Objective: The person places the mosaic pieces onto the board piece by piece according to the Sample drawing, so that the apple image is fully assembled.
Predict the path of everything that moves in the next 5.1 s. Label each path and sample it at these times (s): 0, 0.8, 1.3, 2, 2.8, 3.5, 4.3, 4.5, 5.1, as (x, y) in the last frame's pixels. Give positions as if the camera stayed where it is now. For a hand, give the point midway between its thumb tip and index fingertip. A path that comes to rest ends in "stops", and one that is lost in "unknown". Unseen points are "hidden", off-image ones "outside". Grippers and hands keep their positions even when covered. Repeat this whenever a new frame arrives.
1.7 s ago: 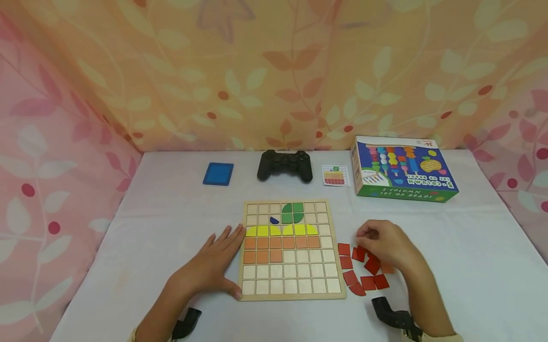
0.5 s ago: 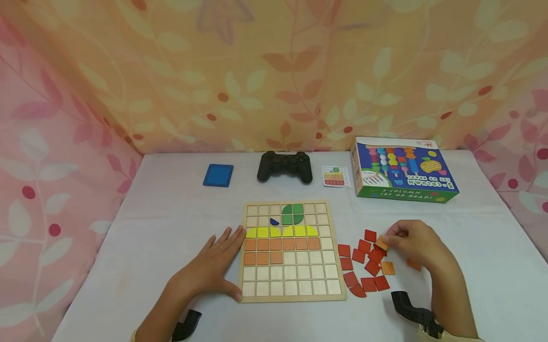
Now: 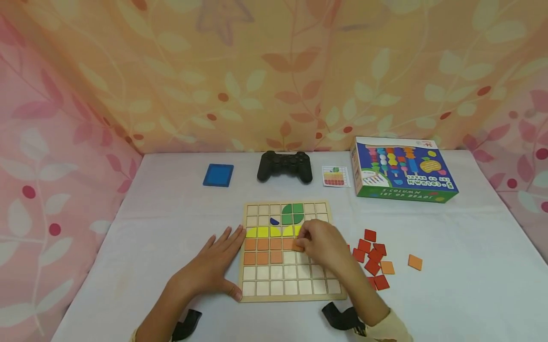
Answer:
orange square tile: (297, 246) (289, 257) stops
orange square tile: (387, 268) (387, 267) (387, 266) (365, 251) (301, 256) stops
orange square tile: (415, 262) (415, 262) (415, 262) (415, 262) (415, 262) (413, 260) (401, 262) (383, 253) (313, 257)
right hand: (299, 247) (369, 257) (386, 268) (363, 250) (302, 269) (413, 257) (402, 257) (382, 251) (311, 259)

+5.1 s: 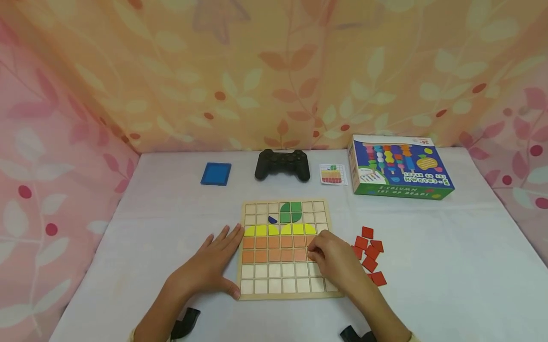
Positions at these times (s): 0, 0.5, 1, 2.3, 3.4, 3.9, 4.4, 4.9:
red square tile: (367, 233) (367, 233) (368, 233) (248, 264) (247, 271) stops
red square tile: (342, 247) (342, 247) (342, 247) (342, 247) (342, 247) (342, 247) (289, 252) (258, 271)
right hand: (309, 257) (336, 244) (367, 237) (249, 265) (342, 247) (344, 250) (290, 251) (255, 272)

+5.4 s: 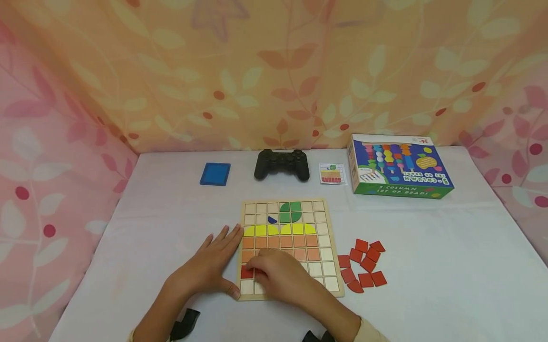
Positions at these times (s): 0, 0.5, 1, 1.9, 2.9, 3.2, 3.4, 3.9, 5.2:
red square tile: (361, 245) (361, 245) (362, 247) (310, 249) (274, 271) stops
red square tile: (373, 255) (373, 255) (373, 255) (373, 255) (373, 255) (373, 255) (373, 255) (375, 254) (286, 270)
right hand: (253, 272) (357, 247) (365, 251) (310, 249) (332, 260) (374, 249) (377, 248) (372, 257) (285, 265)

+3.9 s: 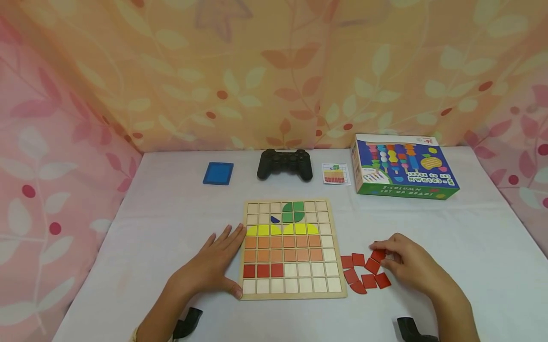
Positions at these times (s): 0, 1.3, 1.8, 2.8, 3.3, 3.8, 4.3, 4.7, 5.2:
red square tile: (378, 255) (289, 270) stops
red square tile: (347, 261) (347, 261) (347, 262) (348, 262) (326, 248) (302, 271) stops
right hand: (376, 258) (288, 265) (320, 264) (347, 262) (325, 249) (303, 272) (351, 263) (353, 266) (348, 261)

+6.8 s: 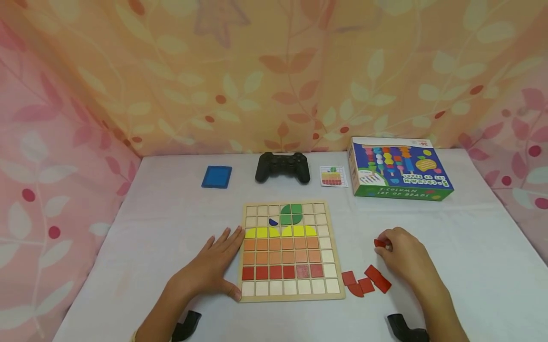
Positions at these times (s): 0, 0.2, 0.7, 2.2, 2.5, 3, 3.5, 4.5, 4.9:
red quarter-circle tile: (379, 243) (376, 244) (315, 255) (246, 287) stops
red square tile: (348, 277) (348, 277) (348, 277) (348, 277) (348, 277) (348, 277) (352, 274) (259, 288) (262, 288)
right hand: (378, 250) (374, 250) (311, 260) (246, 291) (276, 286) (351, 283) (354, 275) (262, 303) (334, 287)

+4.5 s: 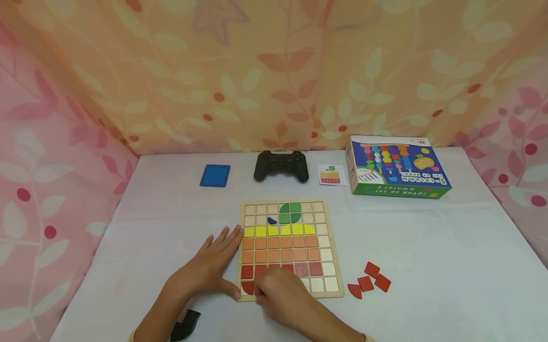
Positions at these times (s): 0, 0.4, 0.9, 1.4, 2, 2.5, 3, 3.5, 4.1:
red square tile: (366, 283) (365, 282) (365, 281) (335, 266) (273, 287) stops
red square tile: (372, 270) (372, 270) (372, 270) (372, 270) (372, 270) (372, 270) (372, 270) (374, 267) (355, 260)
right hand: (261, 302) (333, 285) (366, 287) (334, 269) (269, 292) (269, 287) (296, 287) (373, 273) (356, 264)

